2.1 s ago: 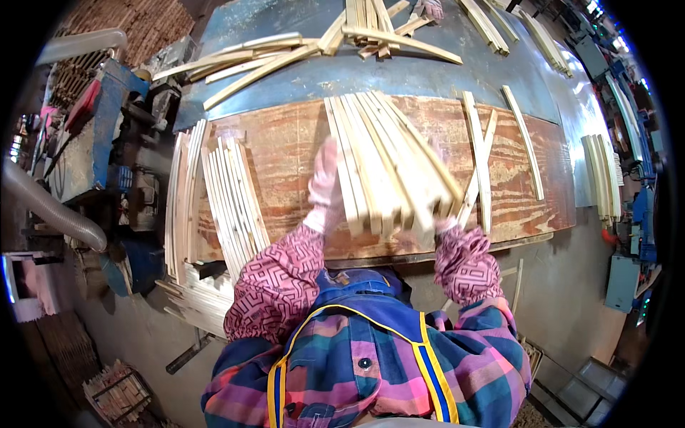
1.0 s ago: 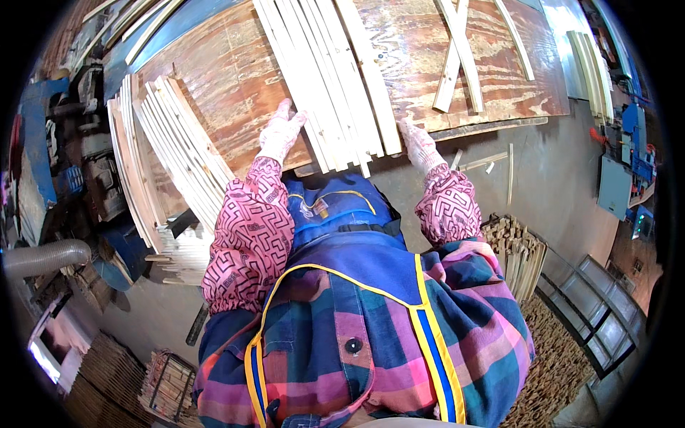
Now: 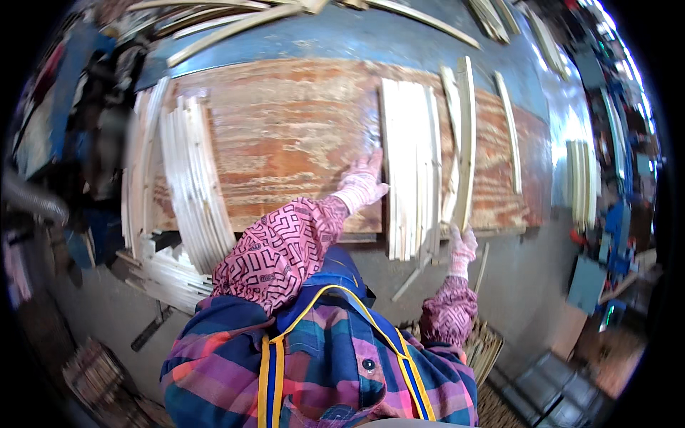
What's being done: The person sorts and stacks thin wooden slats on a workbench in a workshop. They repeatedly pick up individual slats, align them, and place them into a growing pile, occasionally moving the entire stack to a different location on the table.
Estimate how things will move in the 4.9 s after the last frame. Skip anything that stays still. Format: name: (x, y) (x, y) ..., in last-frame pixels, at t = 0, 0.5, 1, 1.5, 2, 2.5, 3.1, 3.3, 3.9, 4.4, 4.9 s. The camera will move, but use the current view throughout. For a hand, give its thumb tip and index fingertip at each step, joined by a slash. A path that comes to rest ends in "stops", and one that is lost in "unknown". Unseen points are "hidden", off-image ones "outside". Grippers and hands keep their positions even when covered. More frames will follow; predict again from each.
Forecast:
bundle of pale wooden slats: (410, 166) (406, 121) stops
thin wooden slat: (467, 144) (286, 125) (216, 146) (209, 143) (209, 143) (209, 143) (209, 143) (209, 143) hidden hidden hidden
thin wooden slat: (233, 29) (233, 29) (233, 29) (246, 45) (222, 92) (206, 108) stops
pale wooden slat: hidden hidden outside outside outside outside outside (223, 28) (252, 104) (221, 123) (228, 125)
yellowish wooden slat: hidden hidden hidden outside outside outside (288, 53) (275, 46) (275, 46) (278, 45) (279, 75)
knotty wooden slat: hidden hidden hidden hidden hidden hidden hidden hidden (246, 39) (246, 39) (308, 169)
left hand: (387, 189)/(374, 152) (271, 187)/(259, 175) (228, 192)/(206, 174) (219, 148)/(194, 128) (236, 156)/(213, 137) (228, 177)/(202, 160) (228, 171)/(202, 154) (230, 165)/(206, 149) (240, 135)/(237, 101) (242, 189)/(228, 183) (252, 174)/(226, 164)
right hand: (453, 226)/(461, 223) (368, 89)/(379, 60) (258, 55)/(257, 40) (279, 38)/(272, 32) (263, 28)/(265, 3) (292, 14)/outside (332, 137)/(337, 107) (272, 83)/(286, 68) (329, 141)/(318, 126) (296, 80)/(305, 61) (301, 132)/(298, 130)

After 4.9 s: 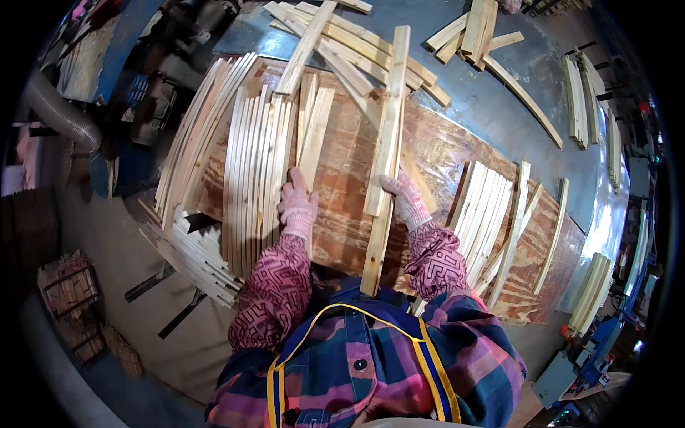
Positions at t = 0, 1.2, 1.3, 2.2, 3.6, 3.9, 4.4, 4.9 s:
yellowish wooden slat: (389, 120) (548, 194) (553, 216) (541, 246) stops
knotty wooden slat: (379, 225) (318, 129) (327, 129) (301, 169) stops
pale wooden slat: (305, 48) (305, 48) (305, 48) (311, 39) (323, 138) (329, 128) stops
long wooden slat: (412, 166) (412, 166) (412, 166) (381, 125) (330, 141) (335, 128) stops
pinkish wooden slat: (334, 59) (334, 59) (334, 59) (353, 59) (335, 135) (341, 126) stops
thin wooden slat: hidden hidden hidden (363, 44) (350, 46) (356, 81) (250, 154) (261, 126)
yellowish wooden slat: hidden (378, 38) (378, 38) (378, 38) (378, 38) (378, 38) (386, 42) (333, 112)
left hand: (317, 196)/(292, 175) (289, 184)/(287, 181) (291, 184)/(291, 183) (294, 74)/(301, 70) (341, 231)/(313, 206) (335, 163)/(317, 128) (253, 190)/(230, 188) (305, 152)/(292, 138)
right hand: (383, 180)/(378, 174) (525, 221)/(530, 221) (528, 230)/(537, 230) (379, 87)/(380, 85) (422, 82)/(422, 72) (414, 139)/(419, 129) (441, 100)/(446, 91) (402, 89)/(402, 65)

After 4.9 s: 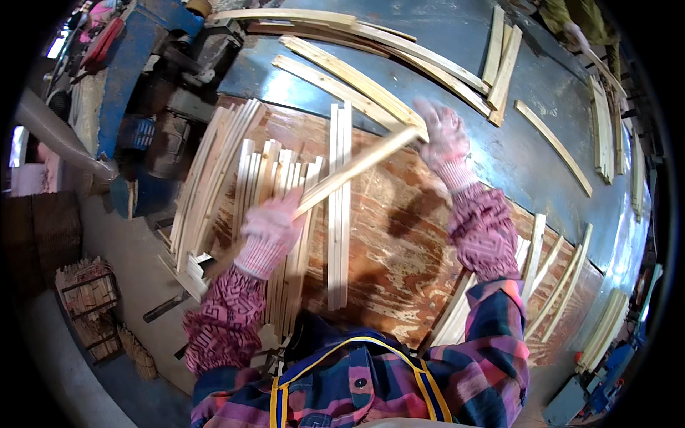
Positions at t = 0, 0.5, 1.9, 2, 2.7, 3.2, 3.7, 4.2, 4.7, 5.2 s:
pale wooden slat: (333, 209) (333, 209) (333, 209) (333, 209) (326, 231) (368, 261) (373, 268) (376, 266) (463, 302) (489, 310)
long wooden slat: (339, 209) (339, 209) (339, 209) (339, 209) (333, 231) (375, 264) (380, 270) (383, 268) (469, 305) (494, 312)
pinkish wooden slat: (346, 205) (346, 205) (346, 205) (346, 205) (341, 230) (383, 264) (387, 270) (390, 268) (473, 305) (502, 308)
yellowish wooden slat: (337, 180) (264, 202) (269, 220) (269, 220) hidden hidden hidden hidden hidden hidden
pair of knotty wooden slats: (351, 86) (357, 87) (392, 230) (392, 236) (565, 293) stops
left hand: (308, 222)/(296, 203) (265, 240)/(251, 214) (362, 260)/(339, 230) (374, 262)/(347, 230) (270, 275)/(248, 251) (357, 286)/(349, 260) (368, 281)/(365, 261) (369, 302)/(361, 273) (347, 304)/(345, 280) (367, 294)/(364, 269)
right hand: (417, 144)/(417, 115) (423, 132)/(420, 132) (426, 271)/(397, 265) (421, 276)/(391, 271) (335, 248)/(361, 228) (380, 253)/(373, 243) (401, 263)/(399, 254) (369, 270)/(402, 249) (442, 305)/(482, 287) (482, 307)/(520, 305)

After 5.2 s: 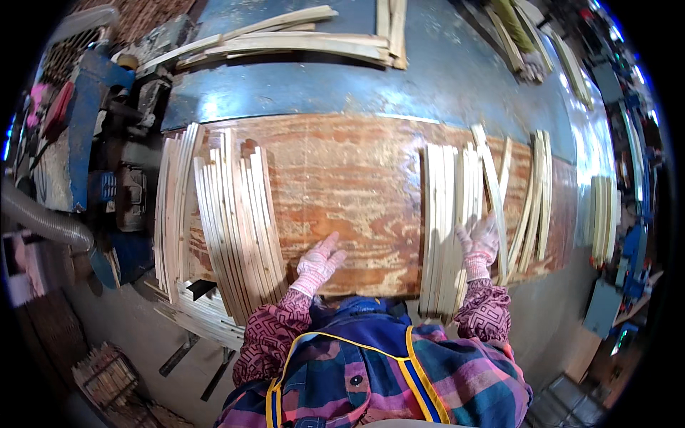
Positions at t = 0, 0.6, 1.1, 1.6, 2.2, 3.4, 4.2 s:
thin wooden slat: hidden (273, 49) (279, 79) (340, 172) (413, 168) (464, 213) (464, 213)
pinkish wooden slat: hidden (245, 53) (267, 78) (321, 175) (333, 160) (306, 209) (228, 208)
pale wooden slat: (305, 43) (265, 35) (277, 59) (337, 150) hidden (356, 181) (320, 188)
left hand: (344, 255)/(334, 235) (331, 224)/(334, 222) (331, 214)/(330, 205) (337, 220)/(335, 208) (396, 254)/(388, 223) (291, 227)/(317, 229) (249, 268)/(221, 257)
right hand: (458, 228)/(496, 213) (343, 60)/(332, 31) (338, 116)/(347, 96) (347, 189)/(346, 182) (393, 196)/(404, 190) (364, 207)/(365, 200) (332, 233)/(342, 203)

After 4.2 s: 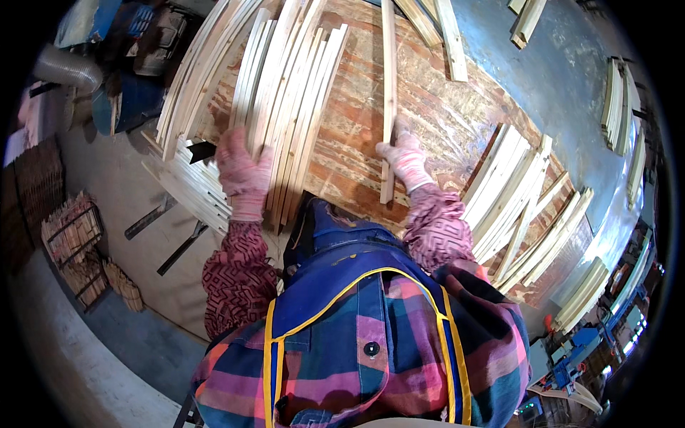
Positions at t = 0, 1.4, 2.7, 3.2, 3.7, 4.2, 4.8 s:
pale wooden slat: (390, 96) (351, 66) (374, 82) (356, 81) (360, 84) (362, 83) (365, 71)
pale wooden slat: (452, 41) (360, 73) (388, 80) (369, 81) (373, 83) (373, 85) (379, 73)
flat wooden slat: hidden (457, 28) (585, 186) (563, 215) stops
pair of wooden slats: hidden outside outside outside outside (478, 87) (406, 142)
left hand: (270, 150)/(242, 127) (366, 145)/(354, 125) (365, 169)/(357, 132) (350, 176)/(331, 146) (354, 181)/(334, 151) (355, 174)/(332, 141) (382, 185)/(387, 133)
right hand: (374, 147)/(396, 123) (426, 47)/(452, 50) (564, 221)/(567, 217) (423, 21)/(435, 14) outside (499, 186)/(512, 175) (488, 78)/(489, 81)

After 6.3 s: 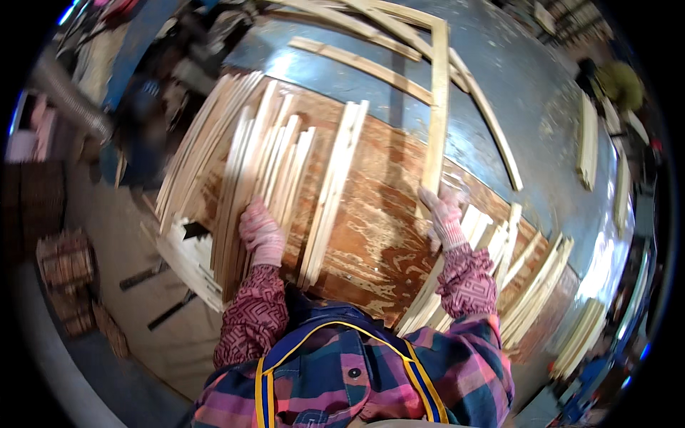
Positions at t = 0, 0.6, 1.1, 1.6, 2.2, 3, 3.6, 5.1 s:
pale wooden slat: (325, 193) (325, 193) (325, 193) (325, 193) (325, 193) (325, 193) (330, 185) (333, 231)
pale wooden slat: (337, 193) (337, 193) (337, 193) (337, 193) (337, 193) (337, 193) (341, 187) (342, 234)
thin wooden slat: (438, 112) (211, 143) (209, 149) (209, 149) hidden hidden hidden hidden
knotty wooden slat: (364, 66) (364, 66) (388, 47) (396, 137) (347, 174) (347, 164) (354, 177) (356, 216)
long wooden slat: hidden (388, 31) (405, 43) (407, 107) (356, 170) (355, 161) (362, 176) (362, 218)
pale wooden slat: (492, 116) (492, 116) (492, 116) (492, 116) (492, 116) (468, 126) (468, 296) (468, 296)
left hand: (261, 215)/(251, 202) (197, 188)/(190, 184) (230, 221)/(228, 211) (302, 210)/(299, 191) (352, 222)/(329, 185) (345, 222)/(326, 186) (352, 226)/(326, 190) (358, 258)/(330, 217)
right hand: (422, 190)/(425, 186) (409, 105)/(421, 84) (443, 92)/(453, 77) (399, 165)/(392, 169) (371, 204)/(379, 193) (463, 181)/(458, 170) (368, 250)/(367, 242) (353, 275)/(362, 261)

